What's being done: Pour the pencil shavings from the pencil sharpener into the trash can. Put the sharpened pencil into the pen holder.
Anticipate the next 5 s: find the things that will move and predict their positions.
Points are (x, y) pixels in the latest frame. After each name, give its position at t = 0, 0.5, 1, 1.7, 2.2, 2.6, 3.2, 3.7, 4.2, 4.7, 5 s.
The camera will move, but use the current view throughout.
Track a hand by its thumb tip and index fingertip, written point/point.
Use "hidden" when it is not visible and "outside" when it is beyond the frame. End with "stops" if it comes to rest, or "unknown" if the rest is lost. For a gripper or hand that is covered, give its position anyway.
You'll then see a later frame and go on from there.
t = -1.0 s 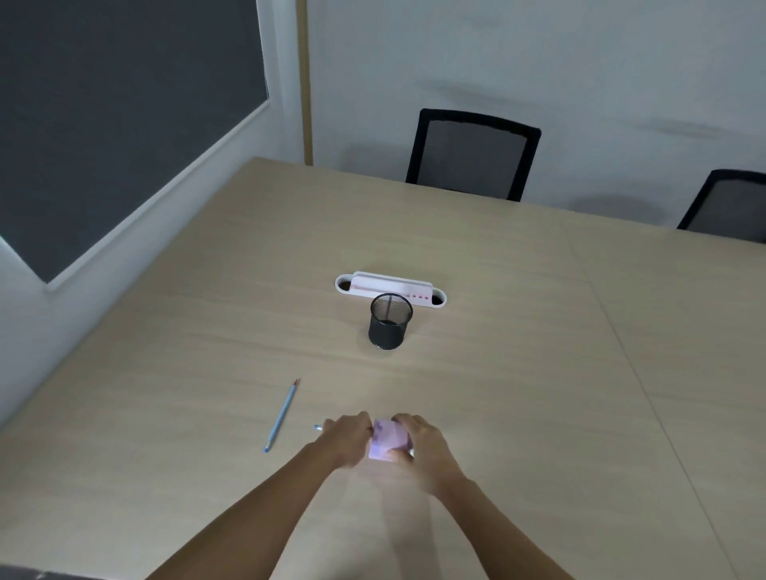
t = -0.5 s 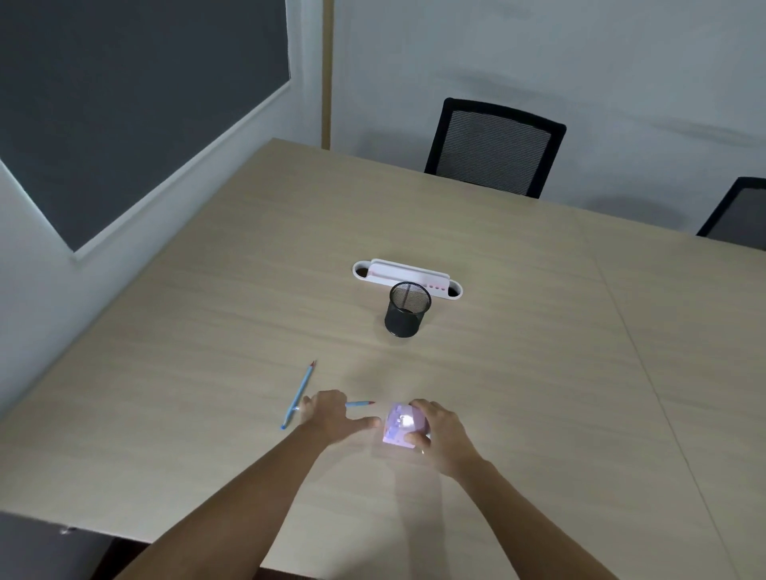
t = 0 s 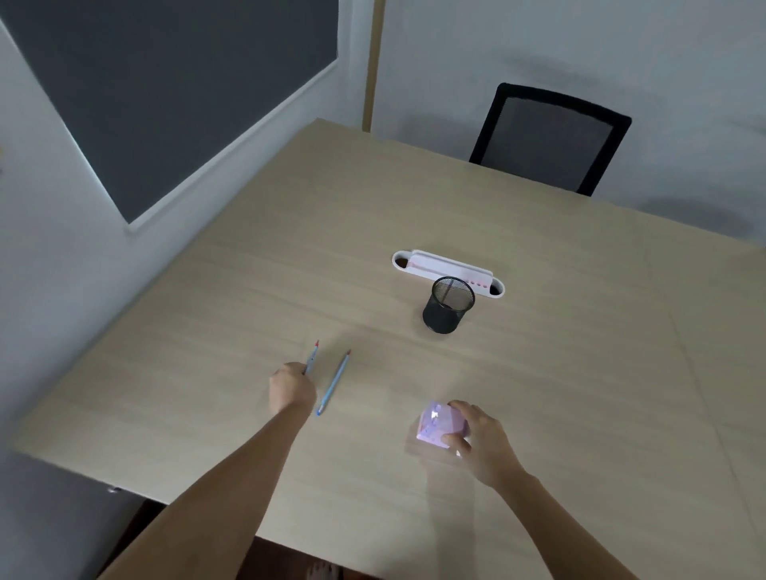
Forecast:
light blue pencil: (310, 361) (316, 363) (310, 380) stops
pink shavings drawer: hidden hidden hidden (320, 418) outside outside outside outside (57, 519) (350, 405) (401, 422)
left hand: (302, 384)/(311, 383) (328, 377)/(317, 362) (427, 446)/(427, 418) (322, 444)/(309, 401) outside outside outside outside (53, 516)/(59, 534) (343, 430)/(338, 404) (391, 444)/(393, 412)
right hand: (450, 436)/(448, 407) (449, 436)/(446, 407) (445, 437)/(450, 410) (430, 431)/(449, 382) (216, 498)/(201, 443) (196, 505)/(187, 449) (186, 509)/(184, 448) (195, 509)/(182, 449) (310, 408)/(308, 389) (450, 440)/(447, 425) (450, 438)/(446, 419)

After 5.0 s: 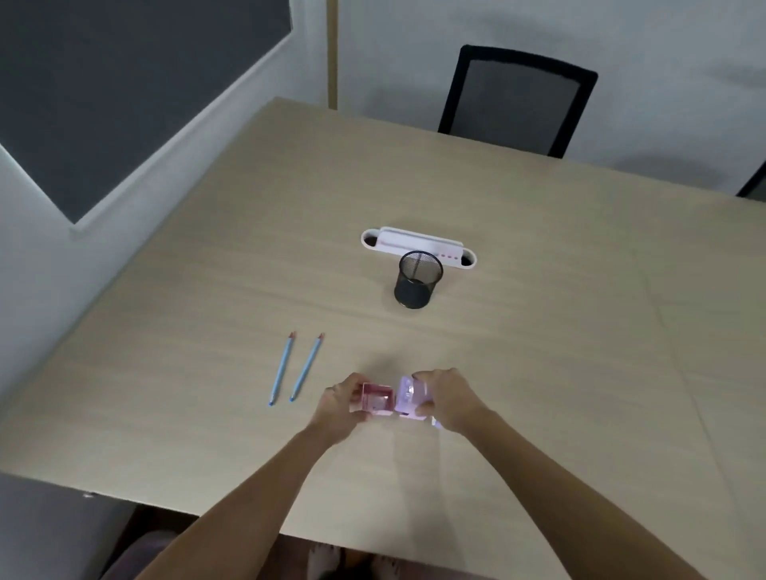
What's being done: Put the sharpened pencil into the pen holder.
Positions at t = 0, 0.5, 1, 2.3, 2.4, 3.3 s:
light blue pencil: (281, 368) (281, 368) (281, 368) (294, 347) (294, 348) (411, 251)
light blue pencil: (306, 367) (306, 367) (306, 367) (306, 367) (306, 370) (432, 271)
left hand: (366, 421)/(367, 390) (378, 420)/(381, 389) (378, 425)/(381, 391) (293, 354)/(279, 349) (284, 355)/(275, 349) (412, 241)/(407, 245)
right hand: (423, 410)/(419, 392) (421, 410)/(422, 394) (421, 409)/(417, 390) (323, 354)/(334, 365) (312, 343)/(327, 355) (442, 260)/(442, 265)

